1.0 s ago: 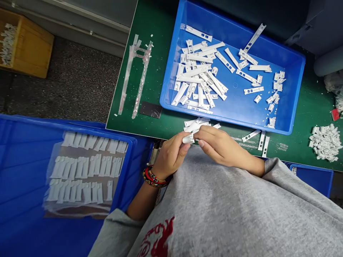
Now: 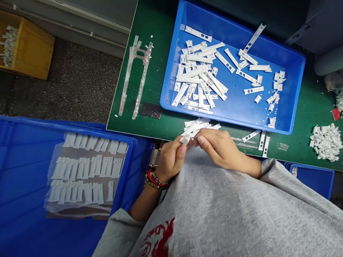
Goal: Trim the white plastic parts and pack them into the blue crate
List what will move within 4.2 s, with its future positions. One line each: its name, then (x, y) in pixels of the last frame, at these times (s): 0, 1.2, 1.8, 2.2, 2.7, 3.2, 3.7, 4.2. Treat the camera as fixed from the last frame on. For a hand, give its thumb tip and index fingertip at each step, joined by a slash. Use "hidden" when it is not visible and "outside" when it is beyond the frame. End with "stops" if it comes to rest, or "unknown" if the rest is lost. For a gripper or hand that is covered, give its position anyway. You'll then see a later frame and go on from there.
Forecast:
green-handled snips: hidden (204, 141) (214, 131) (221, 124) (228, 117) (221, 127) (239, 139) (239, 139)
small stack of white plastic strips: (185, 139) (184, 147) (186, 150) (188, 126) hidden hidden hidden hidden
bunch of white plastic strips: hidden hidden hidden hidden (213, 79) (215, 75) (204, 69) (204, 88)
left hand: (184, 147)/(191, 148) (184, 140)/(189, 162) (189, 144)/(185, 163) (191, 132)/(187, 126) (206, 94)/(215, 91) (215, 82)/(220, 78) (210, 63)/(209, 56) (203, 81)/(208, 71)
right hand: (198, 139)/(194, 149) (192, 146)/(207, 148) (193, 159)/(202, 162) (201, 142)/(212, 145) (218, 114)/(222, 123) (215, 126)/(215, 131) (221, 132)/(219, 131) (227, 122)/(228, 112)

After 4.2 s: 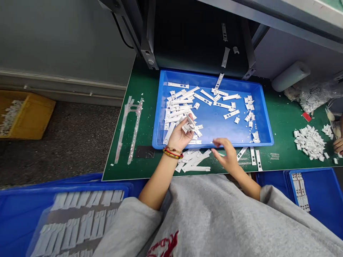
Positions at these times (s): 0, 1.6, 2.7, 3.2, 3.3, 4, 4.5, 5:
bunch of white plastic strips: (189, 126) (196, 151) (145, 144) (167, 149) (166, 149) (186, 149) (205, 150) (191, 156)
right hand: (213, 149)/(212, 141) (193, 155)/(190, 148) (196, 159)/(198, 159) (194, 161)/(194, 156) (196, 157)/(195, 147) (188, 150)/(192, 149) (201, 142)/(197, 146) (180, 171)/(185, 151)

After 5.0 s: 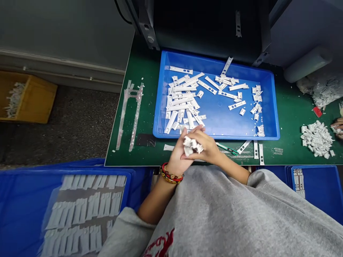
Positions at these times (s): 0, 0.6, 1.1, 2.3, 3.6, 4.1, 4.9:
bunch of white plastic strips: (192, 146) (225, 95) (221, 100) (209, 98) (211, 102) (208, 115) (212, 135)
left hand: (186, 124)/(198, 126) (188, 102)/(189, 94) (185, 99)/(185, 90) (194, 114)/(202, 113) (190, 106)/(195, 108) (200, 114)/(193, 112) (189, 122)/(195, 121)
right hand: (181, 161)/(186, 141) (217, 95)/(223, 94) (213, 100)/(218, 97) (196, 97)/(199, 99) (201, 105)/(203, 104) (198, 119)/(200, 117) (202, 131)/(202, 132)

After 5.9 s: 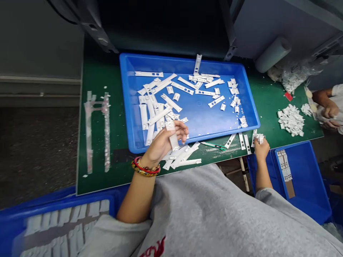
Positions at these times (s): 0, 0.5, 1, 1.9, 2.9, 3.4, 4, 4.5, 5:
bunch of white plastic strips: (259, 138) (233, 124) (188, 84) (182, 104) (193, 133) (203, 140) (265, 136) (250, 123) (196, 128)
white plastic strip with holes: hidden hidden hidden hidden (176, 120) (188, 128) (261, 130) (260, 130) (257, 129)
left hand: (181, 129)/(185, 128) (192, 129)/(202, 118) (170, 113)/(169, 109) (179, 107)/(171, 104) (173, 124)/(181, 117) (173, 122)/(179, 124) (171, 128)/(175, 118) (161, 116)/(160, 117) (195, 107)/(203, 106)
right hand: (257, 139)/(258, 141) (207, 128)/(215, 125) (184, 92)/(185, 88) (173, 114)/(178, 110) (181, 149)/(188, 141) (195, 140)/(191, 138) (259, 139)/(264, 137) (237, 123)/(244, 123) (185, 122)/(190, 122)

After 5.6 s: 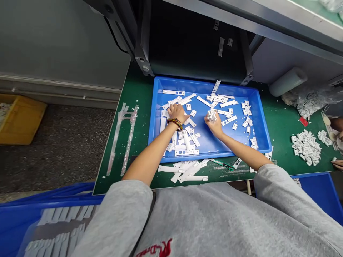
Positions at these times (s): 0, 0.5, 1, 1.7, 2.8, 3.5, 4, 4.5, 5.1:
bunch of white plastic strips: (212, 115) (206, 119) (209, 117) (206, 128) hidden (234, 158) (230, 178) (215, 176) (213, 177)
loose pile of white plastic strips: (186, 171) (186, 171) (186, 171) (186, 171) (186, 171) (186, 171) (184, 170) (175, 169) (167, 173)
left hand: (190, 115)/(184, 108) (205, 122)/(202, 117) (181, 108)/(180, 102) (218, 113)/(219, 99) (183, 89)/(181, 93) (196, 165)/(194, 159) (196, 175)/(202, 170) (175, 175)/(185, 173) (182, 173)/(189, 165)
right hand: (204, 118)/(208, 116) (194, 127)/(198, 121) (201, 121)/(206, 121) (199, 129)/(202, 124) unknown

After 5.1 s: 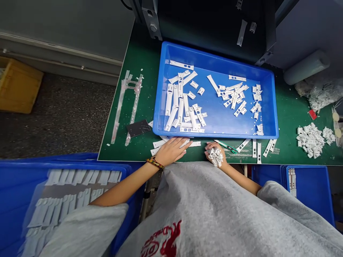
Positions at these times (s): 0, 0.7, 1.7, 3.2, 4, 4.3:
green-handled snips: (227, 146) (227, 146) (221, 146) (228, 143) (214, 146) (214, 143)
bunch of white plastic strips: (215, 156) (203, 158) (207, 159) (172, 142) (193, 160) (194, 163)
left hand: (185, 151)/(192, 144) (214, 163)/(213, 145) (209, 158)/(208, 155) (189, 142)/(186, 142) (200, 156)/(200, 149) (201, 159)/(201, 153)
right hand: (205, 152)/(209, 150) (195, 156)/(195, 154) (223, 148)/(222, 145) (216, 145)/(220, 143) (199, 152)/(204, 146) (213, 148)/(206, 149)

